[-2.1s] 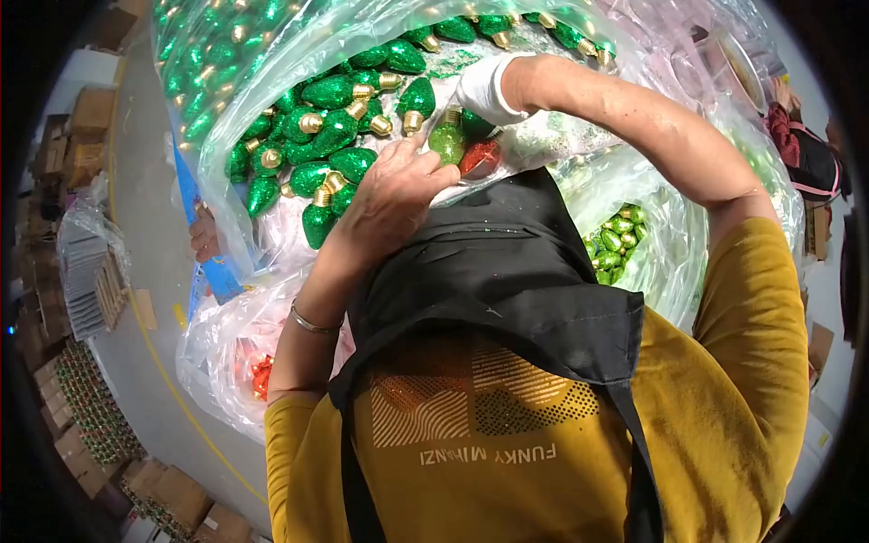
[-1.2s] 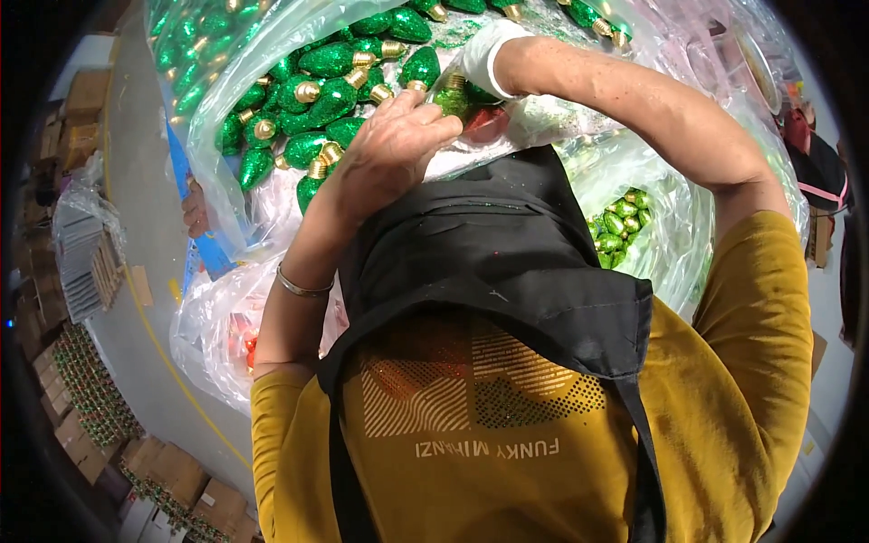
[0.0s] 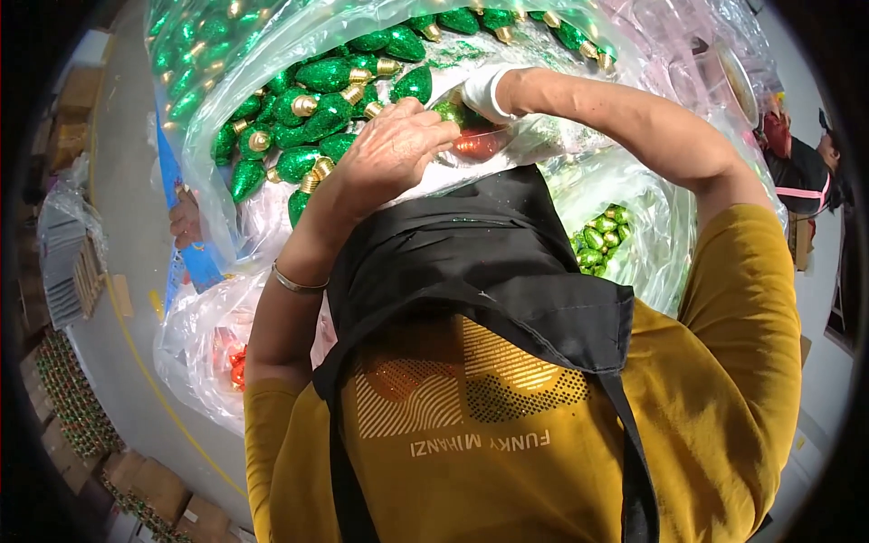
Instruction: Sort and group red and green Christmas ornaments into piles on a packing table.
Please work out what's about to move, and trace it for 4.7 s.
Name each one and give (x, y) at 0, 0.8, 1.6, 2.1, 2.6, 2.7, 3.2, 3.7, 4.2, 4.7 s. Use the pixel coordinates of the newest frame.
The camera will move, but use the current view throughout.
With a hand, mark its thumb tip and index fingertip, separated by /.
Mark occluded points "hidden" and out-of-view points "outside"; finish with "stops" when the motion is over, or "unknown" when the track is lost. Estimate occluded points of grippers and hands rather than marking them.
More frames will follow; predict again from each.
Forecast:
clear plastic tub: (470, 129) (458, 144) (428, 132) (428, 132) (428, 132) (420, 125) (451, 109) (448, 118) (444, 127) (432, 160)
red glitter bulb ornament: (478, 143) (478, 143) (478, 143) (478, 143) (478, 143) (449, 126) (472, 105) (472, 117) (473, 128) (445, 144)
lime glitter bulb ornament: (449, 114) hidden (409, 138) (409, 138) (409, 138) (402, 136) (432, 128) (433, 135) (435, 143) (441, 182)
green glitter bulb ornament: (474, 120) (474, 120) (474, 120) (474, 120) (474, 120) (418, 107) (432, 93) (433, 100) (433, 108) hidden
lime glitter bulb ornament: hidden hidden hidden hidden hidden hidden (603, 167) (502, 152) (507, 172) (514, 154)
green glitter bulb ornament: hidden hidden hidden hidden (347, 158) (347, 158) (348, 181) (472, 90) (471, 96) (462, 106)
left hand: (435, 145)/(447, 140) (433, 157)/(438, 153) (372, 158)/(400, 143) (363, 186)/(381, 166) (446, 175)/(447, 160) (477, 164)/(476, 151) (361, 190)/(337, 172) (471, 119)/(457, 59) (495, 101)/(462, 84) (419, 155)/(433, 112)
right hand: (488, 124)/(480, 114) (452, 147)/(440, 137) (651, 187)/(638, 194) (572, 263)/(576, 265) (563, 238)/(566, 243) (591, 233)/(585, 239) (613, 145)/(598, 132) (498, 173)/(498, 157) (503, 182)/(501, 164) (491, 172)/(494, 156)

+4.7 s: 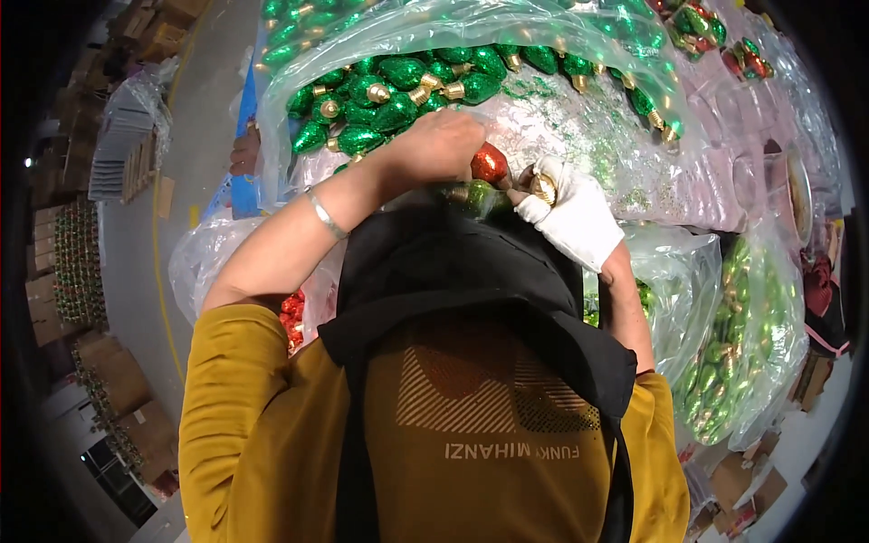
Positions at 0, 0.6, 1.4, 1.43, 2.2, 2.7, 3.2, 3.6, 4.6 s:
red glitter bulb ornament: (489, 164) (483, 155) (476, 142) (476, 142) (476, 142) hidden hidden hidden hidden
lime glitter bulb ornament: (542, 189) (552, 168) hidden hidden (661, 180) (581, 140) (510, 135) hidden hidden
green glitter bulb ornament: (509, 133) (491, 141) (596, 139) (598, 139) (599, 133) (528, 138) (504, 162) (487, 172) (488, 181)
red glitter bulb ornament: hidden hidden hidden hidden (253, 276) (474, 142) (470, 165) (454, 157) hidden
left hand: (462, 166)/(486, 132) (478, 168)/(508, 126) (287, 306)/(285, 307) (295, 305)/(293, 305) (258, 267)/(253, 256) (481, 151)/(490, 126) (469, 185)/(468, 176) (448, 204)/(456, 204) (452, 207)/(451, 204)
right hand: (514, 198)/(524, 186) (510, 177)/(516, 152) (605, 125)/(619, 118) (601, 125)/(616, 119) (630, 126)/(640, 113) (543, 133)/(554, 115) (507, 138)/(512, 125) (492, 139)/(496, 127) (471, 160)/(474, 151)

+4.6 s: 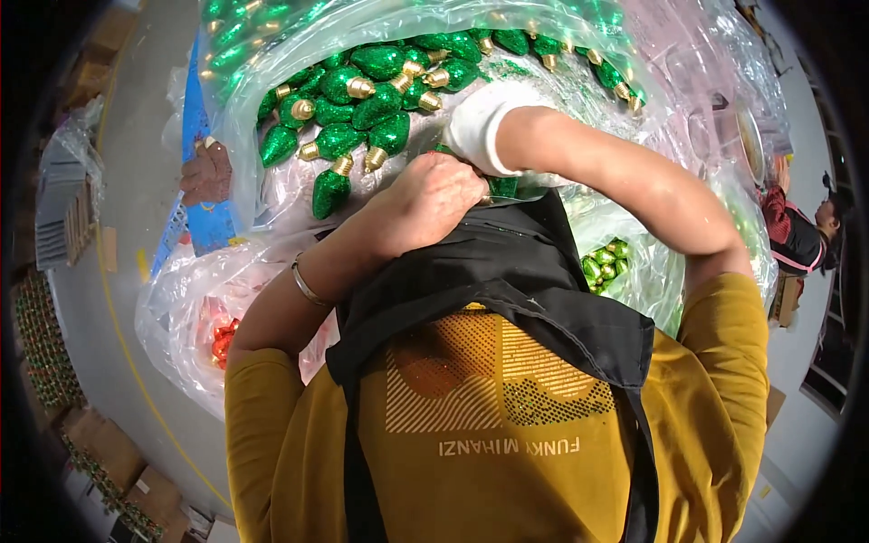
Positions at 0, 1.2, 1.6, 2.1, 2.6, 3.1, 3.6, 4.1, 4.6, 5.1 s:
clear plastic tub: (482, 179) (475, 178) (472, 173) (480, 155) (458, 145) stops
lime glitter bulb ornament: hidden hidden hidden hidden hidden hidden hidden (571, 134) (582, 130) (579, 157)
green glitter bulb ornament: hidden hidden hidden hidden hidden hidden hidden hidden (594, 45) (537, 119)
red glitter bulb ornament: hidden hidden hidden hidden hidden hidden hidden hidden (419, 164) (483, 110)
left hand: (469, 201)/(469, 199) (458, 199)/(474, 194) (458, 195)/(471, 186) (469, 173)/(493, 134) (465, 159)/(474, 110) (188, 335)/(194, 338) (272, 322)/(269, 322) (257, 328)/(254, 319) (399, 205)/(393, 129) (461, 101)/(490, 77)
right hand: (476, 150)/(474, 141) (465, 133)/(459, 123) (466, 141)/(462, 131) (643, 229)/(644, 224) (573, 279)/(581, 279) (547, 244)/(547, 238) (634, 247)/(623, 243) (561, 96)/(577, 102) (587, 78)/(568, 79) (544, 163)/(535, 135)

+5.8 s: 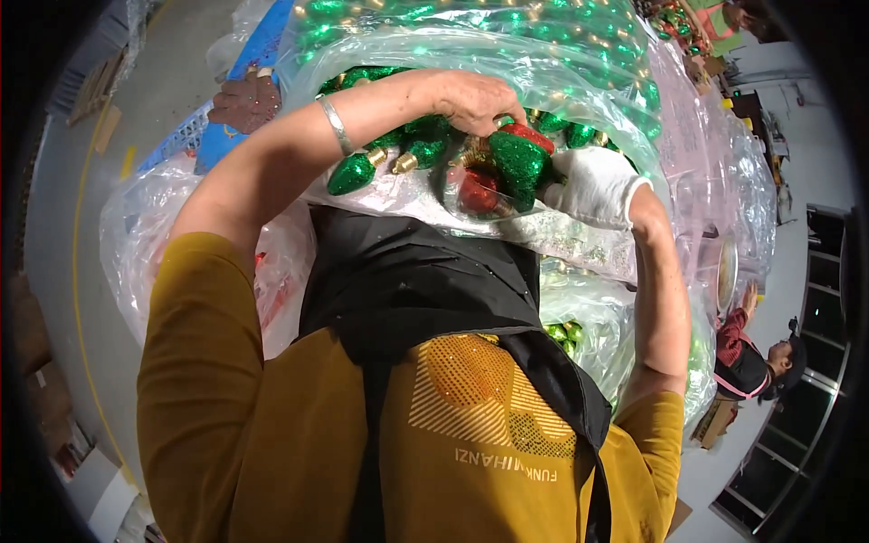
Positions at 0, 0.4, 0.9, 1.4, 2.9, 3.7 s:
clear plastic tub: (489, 176) (489, 176) (495, 178) (505, 181) (512, 173) (686, 141)
lime glitter bulb ornament: (577, 215) (574, 208) (585, 193) (556, 154) (501, 188) hidden
green glitter bulb ornament: (517, 163) (483, 169) (491, 182) hidden hidden (693, 122)
red glitter bulb ornament: (527, 137) (520, 143) (523, 155) (519, 160) (542, 156) (706, 139)
left hand: (498, 143)/(516, 125) (512, 141)/(503, 128) (509, 173)/(531, 152) (498, 179)/(525, 138) (503, 154)/(542, 133) (288, 156)/(283, 159)
right hand: (551, 191)/(563, 182) (524, 192)/(540, 186) (543, 151)/(541, 164) (577, 128)/(568, 127) (511, 214)/(516, 201) (685, 126)/(691, 126)

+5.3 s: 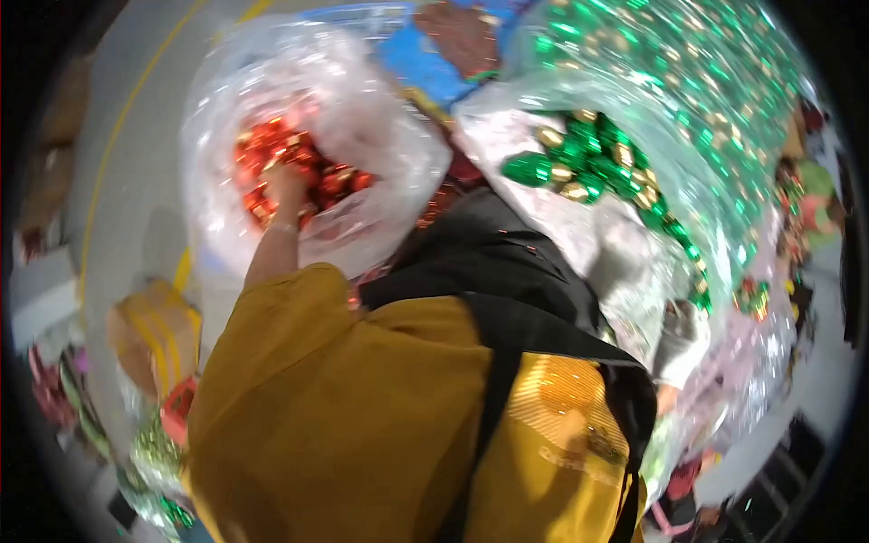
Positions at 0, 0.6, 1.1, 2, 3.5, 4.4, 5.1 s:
red glitter bulb ornament: hidden hidden (529, 169) (589, 125) (642, 247) (619, 230) hidden
green glitter bulb ornament: (528, 168) (528, 168) (537, 162) (611, 115) (619, 264) (610, 246) (610, 246)
left hand: (296, 169)/(283, 170) (292, 160)/(269, 143) (537, 176)/(538, 155) (623, 162)/(642, 116) (636, 268)/(641, 266) (613, 263)/(615, 260) (606, 261)/(612, 262)
right hand: (675, 307)/(679, 304) (653, 352)/(657, 355) (524, 388)/(524, 384) (574, 394)/(576, 394) (652, 274)/(645, 262) (629, 256)/(612, 223) (600, 226)/(600, 225)

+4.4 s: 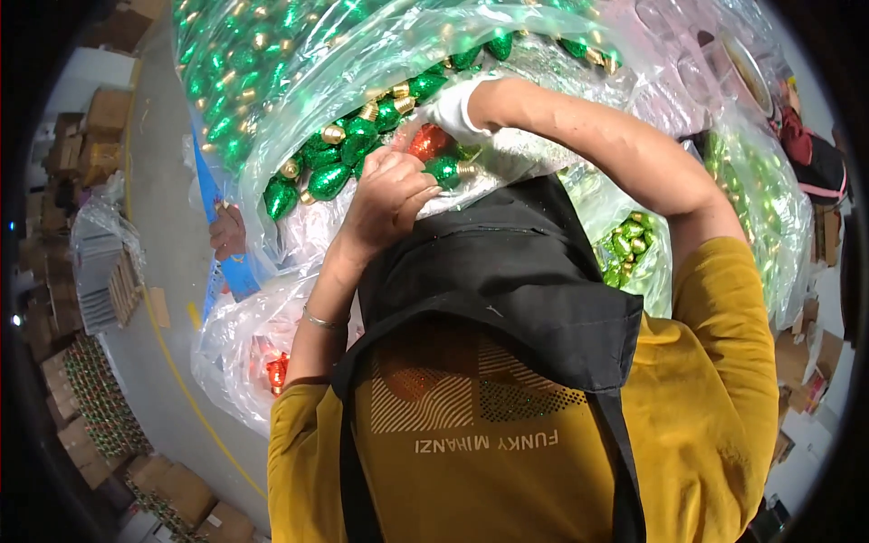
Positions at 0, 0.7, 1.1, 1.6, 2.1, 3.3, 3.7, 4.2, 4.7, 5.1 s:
red glitter bulb ornament: (428, 141) hidden hidden hidden (431, 131) (439, 126) (439, 126) (439, 126) (439, 126) hidden
lime glitter bulb ornament: hidden hidden hidden hidden hidden hidden hidden (589, 227) (512, 159) (509, 175)
red glitter bulb ornament: hidden hidden hidden hidden hidden hidden hidden hidden (271, 356) (394, 160)
left hand: (429, 190)/(428, 184) (430, 192)/(432, 186) (447, 186)/(448, 170) (442, 178)/(445, 163) (427, 189)/(440, 178) (422, 128)/(431, 88) (232, 351)/(236, 351) (336, 335)/(329, 329) (282, 353)/(259, 347) (414, 183)/(383, 130)
right hand: (461, 135)/(419, 145) (422, 159)/(423, 155) (429, 161)/(432, 155) (441, 128)/(442, 121) (453, 131)/(455, 128) (625, 250)/(630, 248) (625, 231)/(627, 230) (590, 204)/(583, 200) (498, 160)/(491, 148) (492, 181)/(487, 170)

